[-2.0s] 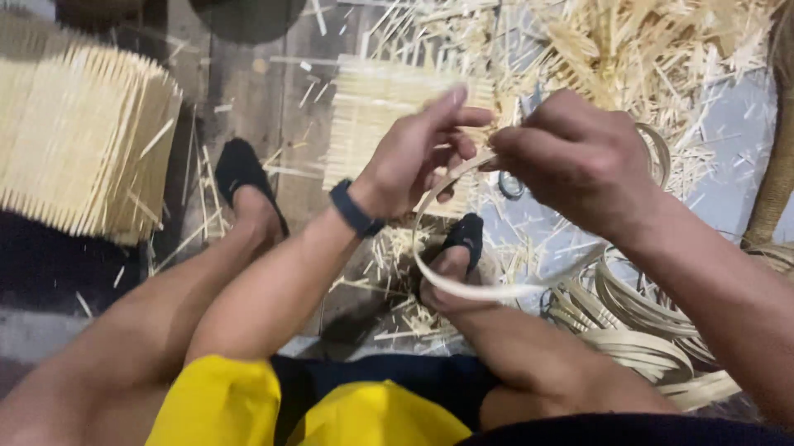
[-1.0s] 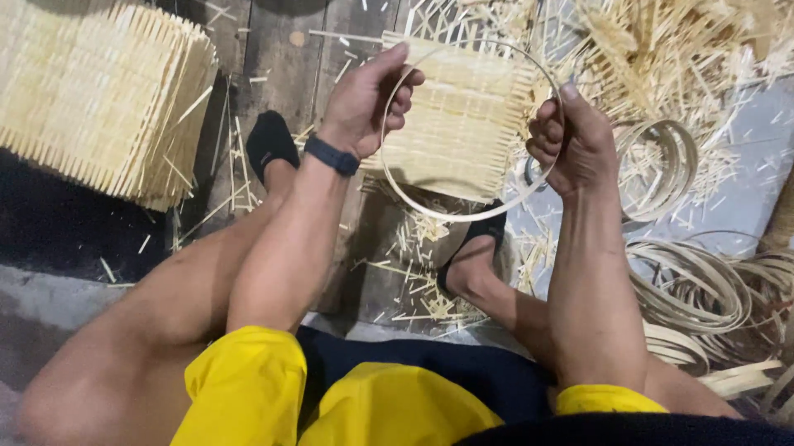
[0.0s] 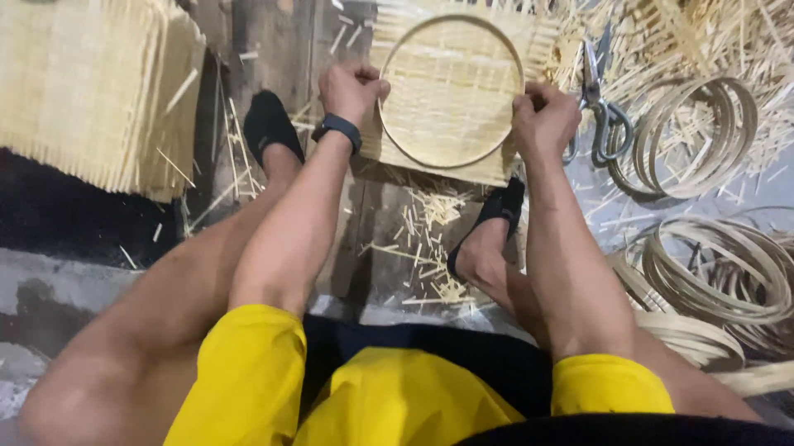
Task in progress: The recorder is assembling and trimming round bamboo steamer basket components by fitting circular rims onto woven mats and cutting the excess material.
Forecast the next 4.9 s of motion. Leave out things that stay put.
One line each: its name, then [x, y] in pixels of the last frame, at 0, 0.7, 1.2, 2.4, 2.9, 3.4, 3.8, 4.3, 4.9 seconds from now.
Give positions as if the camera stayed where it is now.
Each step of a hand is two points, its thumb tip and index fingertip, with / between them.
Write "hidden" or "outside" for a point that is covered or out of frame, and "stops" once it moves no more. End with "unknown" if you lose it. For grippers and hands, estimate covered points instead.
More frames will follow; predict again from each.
thin bamboo rim hoop: [452, 90] [449, 100] [451, 104] [460, 119] [466, 114] [450, 101] [464, 118] [457, 123] [464, 141]
woven bamboo mat: [454, 89] [454, 89] [454, 89] [472, 101] [506, 128] [491, 88] [508, 96] [497, 108] [504, 127]
round wooden mold with handle: hidden hidden hidden hidden [467, 90] [450, 98] [464, 118] [460, 124] [464, 141]
blue-handled metal scissors: [595, 102] [595, 102] [595, 102] [595, 102] [595, 102] [584, 116] [580, 149] [545, 126] [536, 119]
left hand: [383, 82]/[377, 76] [385, 92]/[377, 85] [385, 100]/[375, 93] [457, 49]/[442, 58] [436, 142]/[445, 130] [461, 145]/[442, 53] [472, 155]/[490, 81] [457, 173]/[493, 102] [483, 154]/[501, 134]
right hand: [522, 99]/[528, 88] [518, 101]/[525, 98] [521, 111]/[527, 106] [502, 54]/[500, 68] [611, 167]/[622, 161] [564, 165]/[590, 149] [549, 165]/[575, 164] [547, 149]/[562, 144] [534, 145]/[564, 136]

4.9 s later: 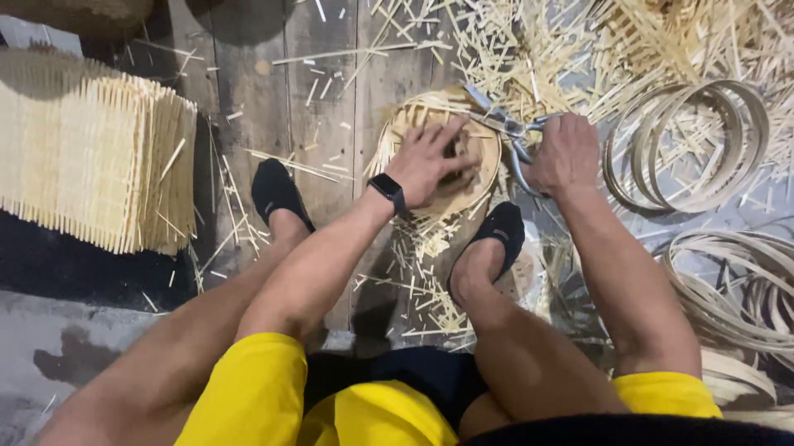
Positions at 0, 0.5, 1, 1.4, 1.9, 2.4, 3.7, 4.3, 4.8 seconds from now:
round wooden mold with handle: [440, 159] [439, 149] [435, 152] [434, 149] [436, 148] [434, 149] [448, 171] [449, 174] [449, 150]
blue-handled metal scissors: [514, 129] [513, 127] [523, 129] [521, 128] [530, 125] [508, 126] [575, 96] stops
left hand: [463, 170]/[478, 147] [461, 180]/[459, 132] [449, 193]/[457, 143] [456, 194]/[451, 119] [431, 188]/[460, 128] [464, 183]/[460, 121] [461, 99]/[452, 97] [394, 142]/[390, 146] [408, 181]/[416, 177]
right hand: [526, 150]/[558, 138] [533, 148]/[556, 136] [539, 148]/[565, 136] [540, 149]/[560, 139] [534, 144]/[564, 129] [516, 149]/[552, 128] [499, 160]/[507, 156] [497, 184]/[499, 184] [490, 185]/[490, 191]

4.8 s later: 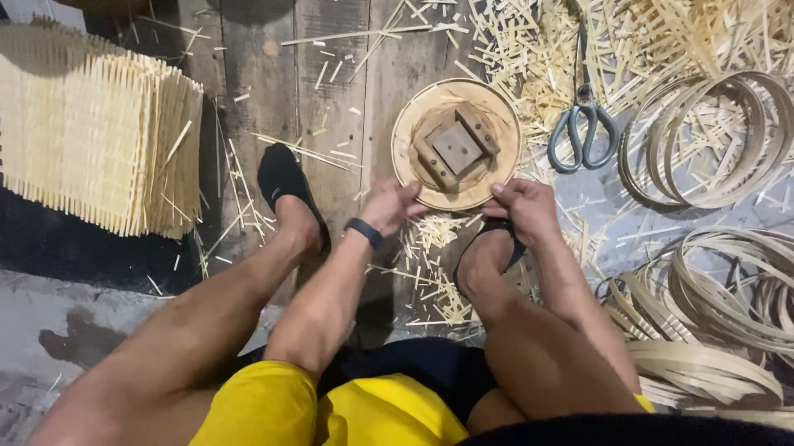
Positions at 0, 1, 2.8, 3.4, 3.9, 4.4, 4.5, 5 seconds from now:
thin bamboo rim hoop: [455, 144] [439, 168] hidden hidden hidden hidden hidden hidden
woven bamboo mat: [455, 144] [439, 168] hidden hidden hidden hidden hidden hidden
round wooden mold with handle: [455, 146] [439, 172] [563, 156] [444, 124] [441, 116] [441, 116] [441, 116] hidden
woven bamboo mat: [72, 126] [72, 126] [72, 126] [72, 126] [74, 123] [60, 117] outside [439, 126]
left hand: [413, 177]/[421, 173] [380, 140]/[396, 155] outside [387, 109]/[388, 89] [148, 152]/[95, 139] [87, 145]/[69, 129] [20, 134]/[15, 129] [418, 214]/[429, 195]
right hand: [496, 183]/[496, 189] [426, 198]/[448, 130] [565, 190]/[623, 128] [528, 135]/[508, 136] [503, 146]/[491, 151] [510, 152]/[505, 153] [515, 149]/[510, 148] [500, 143]/[505, 136]

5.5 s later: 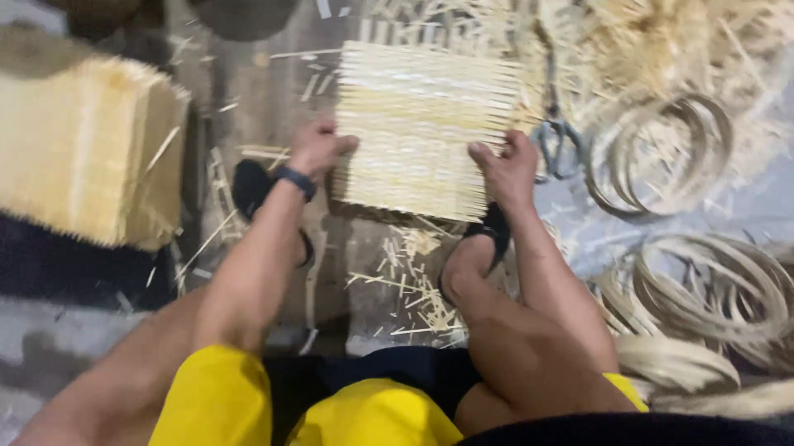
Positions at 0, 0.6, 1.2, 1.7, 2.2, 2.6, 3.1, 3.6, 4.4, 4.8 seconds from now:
woven bamboo mat: [424, 130] [423, 145] [423, 145] [423, 145] [423, 145] [423, 145] [423, 145] [423, 145] [423, 145] [438, 151]
thin bamboo rim hoop: [672, 155] [746, 146] [773, 120] [495, 276] [458, 109] [442, 162] [426, 131] [425, 132] [431, 145] [435, 161]
thin bamboo rim hoop: [658, 157] [734, 154] [644, 221] stops
left hand: [356, 143]/[348, 135] [325, 105]/[291, 73] [475, 166]/[477, 126] [441, 115]/[457, 184] [342, 104]/[383, 121] [356, 83]/[360, 110] [354, 115]/[353, 109] [361, 133]/[356, 129] [363, 139]/[356, 134] [436, 94]/[435, 74]
right hand: [479, 148]/[498, 143] [709, 183]/[705, 178] outside [452, 198]/[471, 184] [556, 106]/[530, 107] [531, 101]/[506, 129] [489, 136]/[497, 129] [486, 143]/[493, 138] [494, 147]/[499, 145] [394, 225]/[405, 165]

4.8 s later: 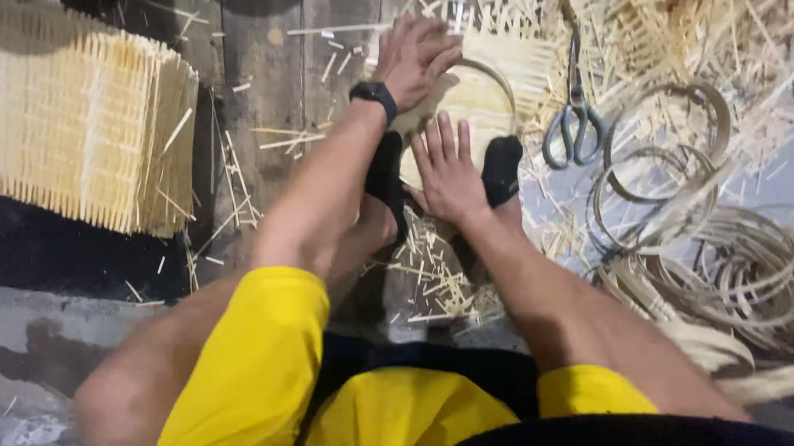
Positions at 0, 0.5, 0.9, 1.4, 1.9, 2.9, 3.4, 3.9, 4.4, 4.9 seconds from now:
round wooden mold with handle: hidden hidden hidden [448, 87] [428, 116] [458, 134] [450, 132] [450, 127] [451, 140] [447, 138]
blue-handled metal scissors: [576, 102] [576, 102] [576, 102] [576, 102] [548, 129] [525, 124] [520, 130] [528, 127] [512, 125] [519, 128]
woven bamboo mat: [459, 105] [455, 83] [456, 110] [466, 115] [454, 107] [489, 121] [476, 120] [477, 113] [475, 126] [473, 125]
thin bamboo rim hoop: [449, 126] [447, 109] [449, 122] [446, 106] [426, 118] [458, 134] [449, 132] [449, 126] [449, 139] [446, 138]
left hand: [452, 56]/[452, 36] [447, 39]/[449, 42] [447, 43]/[421, 67] [417, 140]/[429, 134] [459, 126]/[404, 70] [466, 169]/[479, 100] [450, 175]/[473, 98] [470, 164]/[451, 92] [471, 176]/[469, 109] [452, 188]/[480, 128]
right hand: [408, 190]/[420, 127] [461, 77]/[469, 55] [501, 60]/[497, 75] [590, 160]/[598, 151] [544, 162]/[559, 150] [541, 153]/[556, 136] [538, 152]/[551, 142] [526, 148]/[556, 138] [519, 145]/[548, 131] [529, 154]/[549, 136]

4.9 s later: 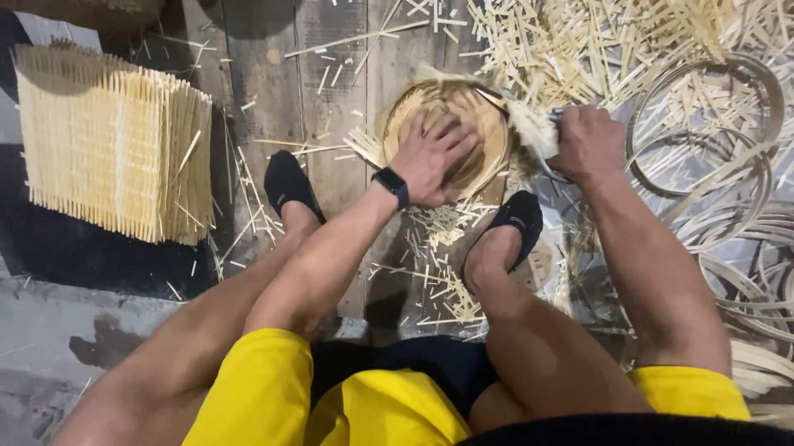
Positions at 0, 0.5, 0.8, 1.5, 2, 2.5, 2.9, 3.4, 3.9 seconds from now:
round wooden mold with handle: [445, 141] [446, 142] [448, 136] [450, 146] [444, 146] [445, 145] [443, 158] [452, 146] [455, 163]
blue-handled metal scissors: [536, 120] [538, 121] [525, 113] [517, 117] [527, 122] [567, 116] [519, 133] [595, 105] [599, 97]
woven bamboo mat: [444, 141] [446, 139] [447, 134] [449, 145] [444, 143] [444, 143] [443, 157] [452, 143] [459, 154]
thin bamboo rim hoop: [444, 141] [446, 139] [447, 134] [449, 145] [444, 143] [444, 143] [443, 157] [452, 143] [459, 154]
left hand: [453, 193]/[479, 129] [454, 177]/[457, 101] [439, 176]/[469, 112] [431, 161]/[479, 128] [462, 185]/[471, 120] [464, 173]/[477, 130] [466, 188]/[451, 111] [459, 147]/[448, 89] [477, 99]/[459, 89]
right hand: [549, 148]/[574, 126] [550, 147]/[580, 122] [549, 144]/[571, 120] [532, 144]/[570, 123] [545, 144]/[570, 129] [560, 126]/[587, 127] [534, 150]/[564, 122] [568, 125]/[597, 126] [511, 149]/[516, 151]

